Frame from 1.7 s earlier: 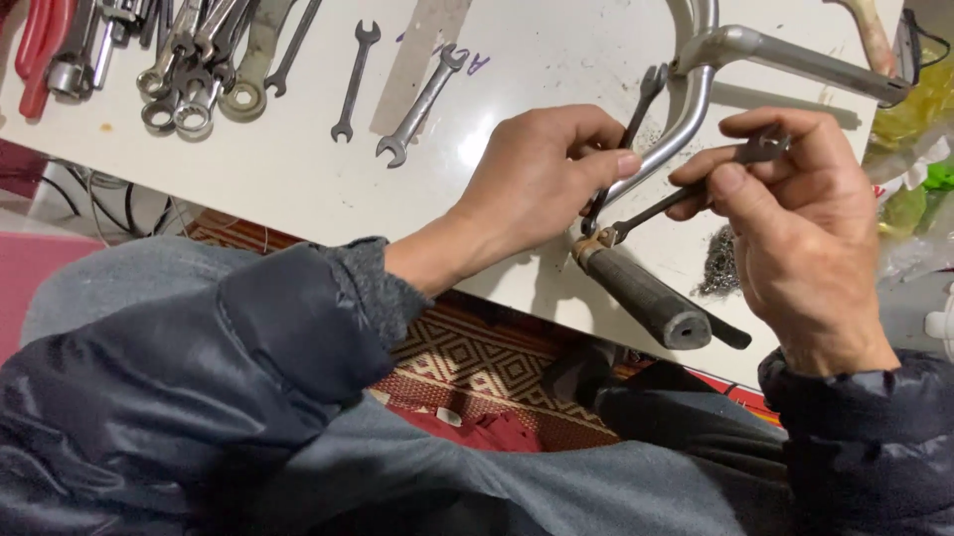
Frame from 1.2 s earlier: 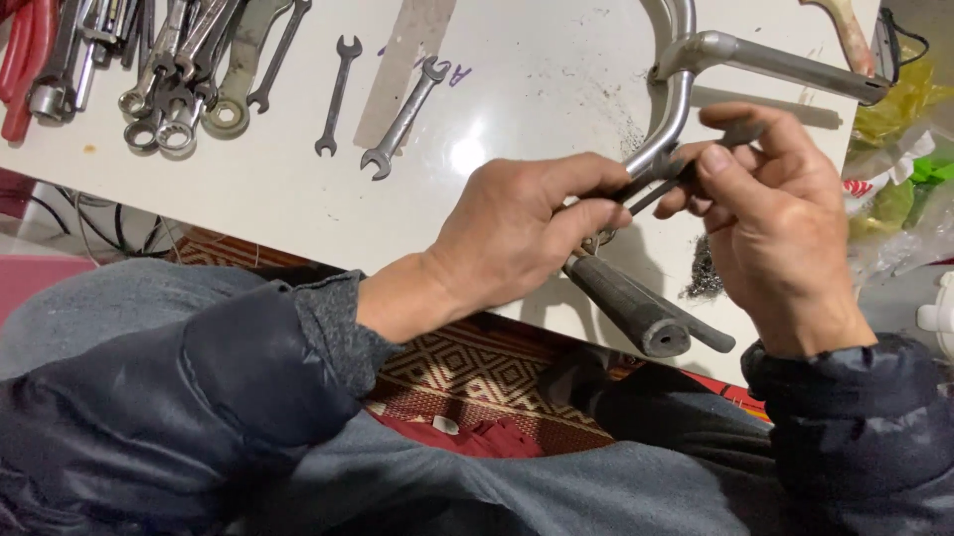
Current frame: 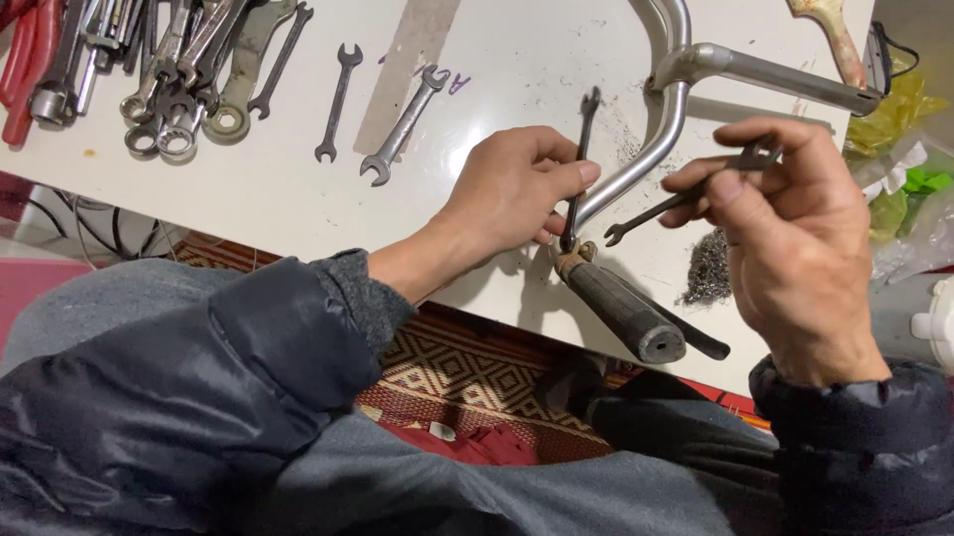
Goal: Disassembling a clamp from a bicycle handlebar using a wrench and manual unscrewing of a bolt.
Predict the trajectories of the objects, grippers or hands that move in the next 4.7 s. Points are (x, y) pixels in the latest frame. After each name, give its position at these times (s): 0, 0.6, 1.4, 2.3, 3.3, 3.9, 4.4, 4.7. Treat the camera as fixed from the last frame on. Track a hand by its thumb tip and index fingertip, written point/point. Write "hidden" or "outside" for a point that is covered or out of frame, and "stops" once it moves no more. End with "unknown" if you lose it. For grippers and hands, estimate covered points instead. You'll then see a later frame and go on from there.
small silver open-end wrench: (581, 164) (624, 196) (582, 172) (639, 216) (584, 172) (602, 160) (572, 171) (559, 179)
small dark open-end wrench: (683, 197) (650, 178) (648, 221) (664, 164) (688, 204) (650, 240) stops
left hand: (594, 166)/(585, 172) (619, 217)/(637, 203) (602, 176)/(583, 184) (589, 236)/(620, 215) (587, 197)/(578, 187) (591, 204)/(583, 196) (584, 198)/(561, 166) (574, 195)/(530, 159)
right hand: (718, 178)/(724, 135) (665, 164)/(656, 141) (672, 218)/(685, 178) (664, 159)/(657, 141) (706, 208)/(701, 168) (609, 251)/(586, 248) (605, 255)/(589, 245) (601, 248)/(592, 255)

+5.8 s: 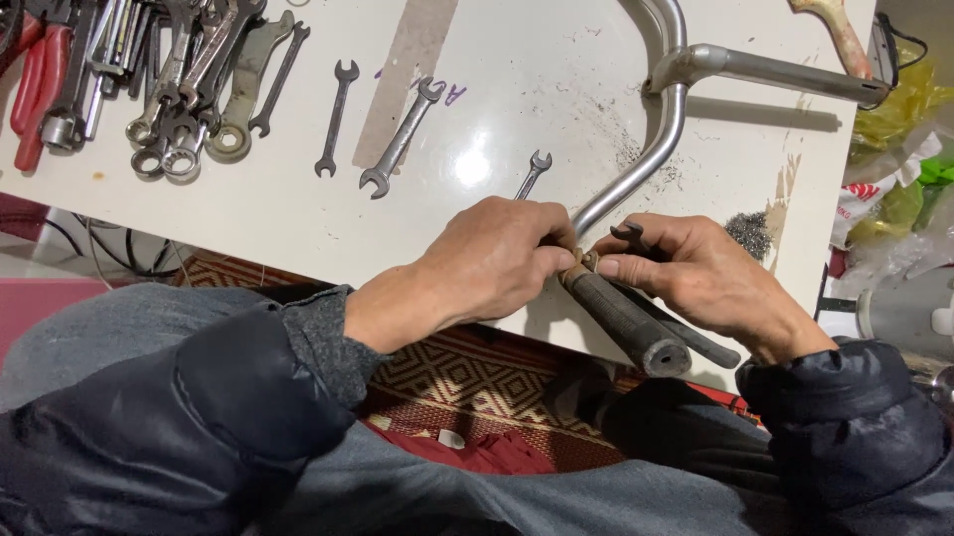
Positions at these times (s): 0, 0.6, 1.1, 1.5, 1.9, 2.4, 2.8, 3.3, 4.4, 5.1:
small dark open-end wrench: (638, 243) (641, 239) (642, 238) (645, 238) (638, 239) (646, 225) (637, 180) (606, 163) hidden hidden
black brake lever: (671, 323) (669, 324) (669, 327) (669, 328) (669, 333) hidden hidden hidden (635, 303) (655, 164)
rusty metal clamp piece: (572, 272) (572, 272) (572, 272) (572, 272) (572, 272) (572, 272) (572, 272) (572, 272) (567, 278) (567, 179)
small rusty bolt: hidden hidden hidden hidden (565, 258) (538, 211) (551, 187) stops
left hand: (563, 252)/(563, 248) (569, 249)/(559, 254) (565, 250)/(556, 255) (572, 244)/(558, 270) (573, 250)/(550, 275) (515, 203)/(509, 221) (532, 184)/(528, 198) (535, 180)/(531, 192) (584, 250)/(574, 264) (556, 159)/(542, 184)
right hand: (597, 267)/(589, 270) (602, 269)/(597, 256) (602, 265)/(592, 261) (606, 275)/(605, 259) (604, 274)/(597, 263) (615, 256)/(616, 247) (612, 199)/(614, 189) (598, 186)/(590, 168) (624, 358)/(583, 295) (662, 195)/(666, 149)

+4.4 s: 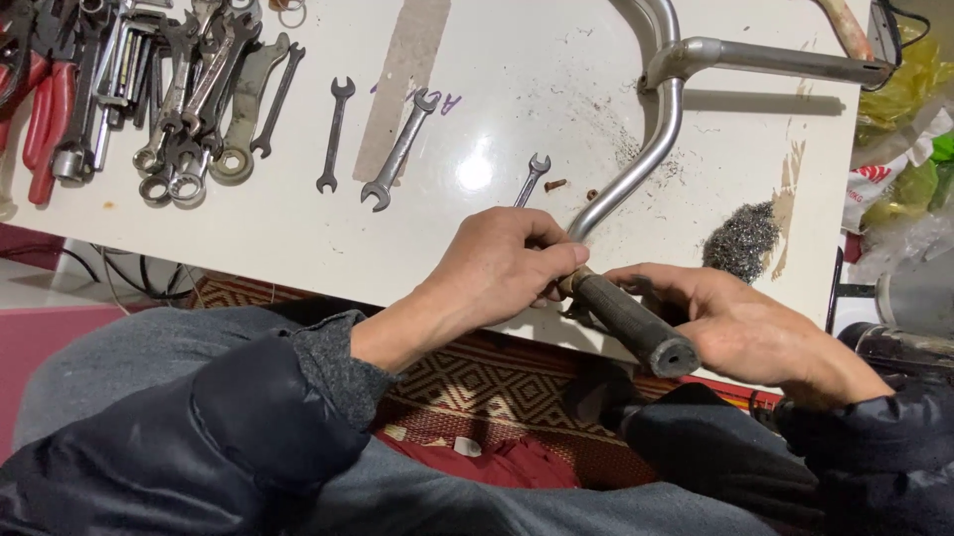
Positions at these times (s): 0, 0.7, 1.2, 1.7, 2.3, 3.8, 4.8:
chrome bicycle handlebar: (669, 82) (669, 82) (669, 82) (669, 82) (669, 82) (675, 79) outside
small dark open-end wrench: hidden hidden hidden hidden (726, 130) hidden (655, 115)
black brake lever: (641, 301) (649, 159) (611, 125) (578, 123) (566, 119) stops
rusty metal clamp piece: (571, 278) (566, 178) (563, 121) (545, 109) hidden (536, 107) (536, 107)
left hand: (586, 250)/(577, 265) (552, 161)/(541, 186) (562, 104)/(554, 113) (538, 70)/(531, 74) (536, 177)/(528, 166) (677, 187)/(641, 186) (672, 74)/(643, 60)
right hand: (633, 357)/(589, 295) (662, 190)/(664, 144) (626, 146)/(629, 98) (596, 127)/(603, 87) (651, 153)/(695, 153) (671, 111)/(678, 146) (726, 131)/(714, 125)

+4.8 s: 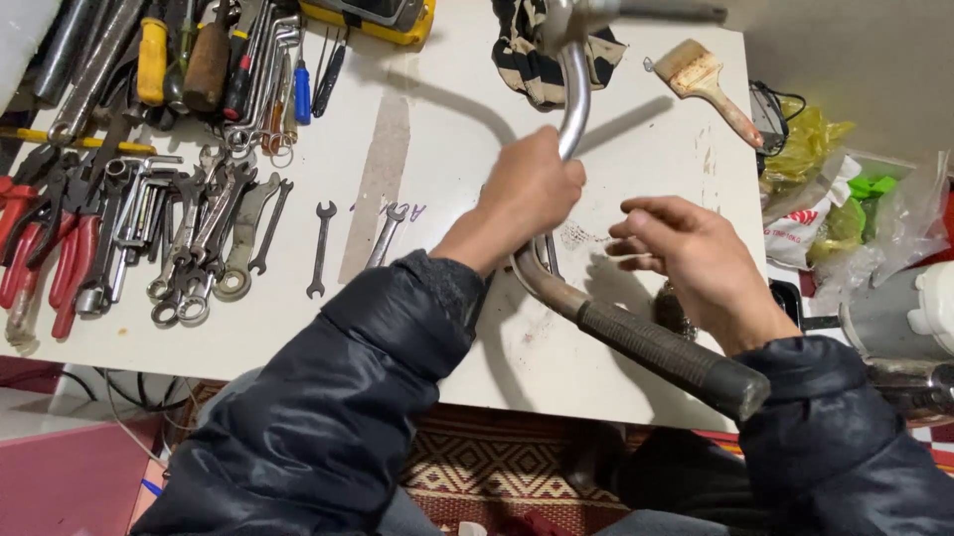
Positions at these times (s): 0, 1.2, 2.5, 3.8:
chrome bicycle handlebar: (571, 42) (437, 19) (399, 21) (375, 19)
left hand: (581, 175)/(561, 163) (429, 94)/(421, 84) (406, 85)/(395, 68) (393, 63)/(373, 59)
right hand: (628, 214)/(625, 207) (515, 272)/(504, 258) (501, 202)/(508, 188) (500, 200)/(508, 178)

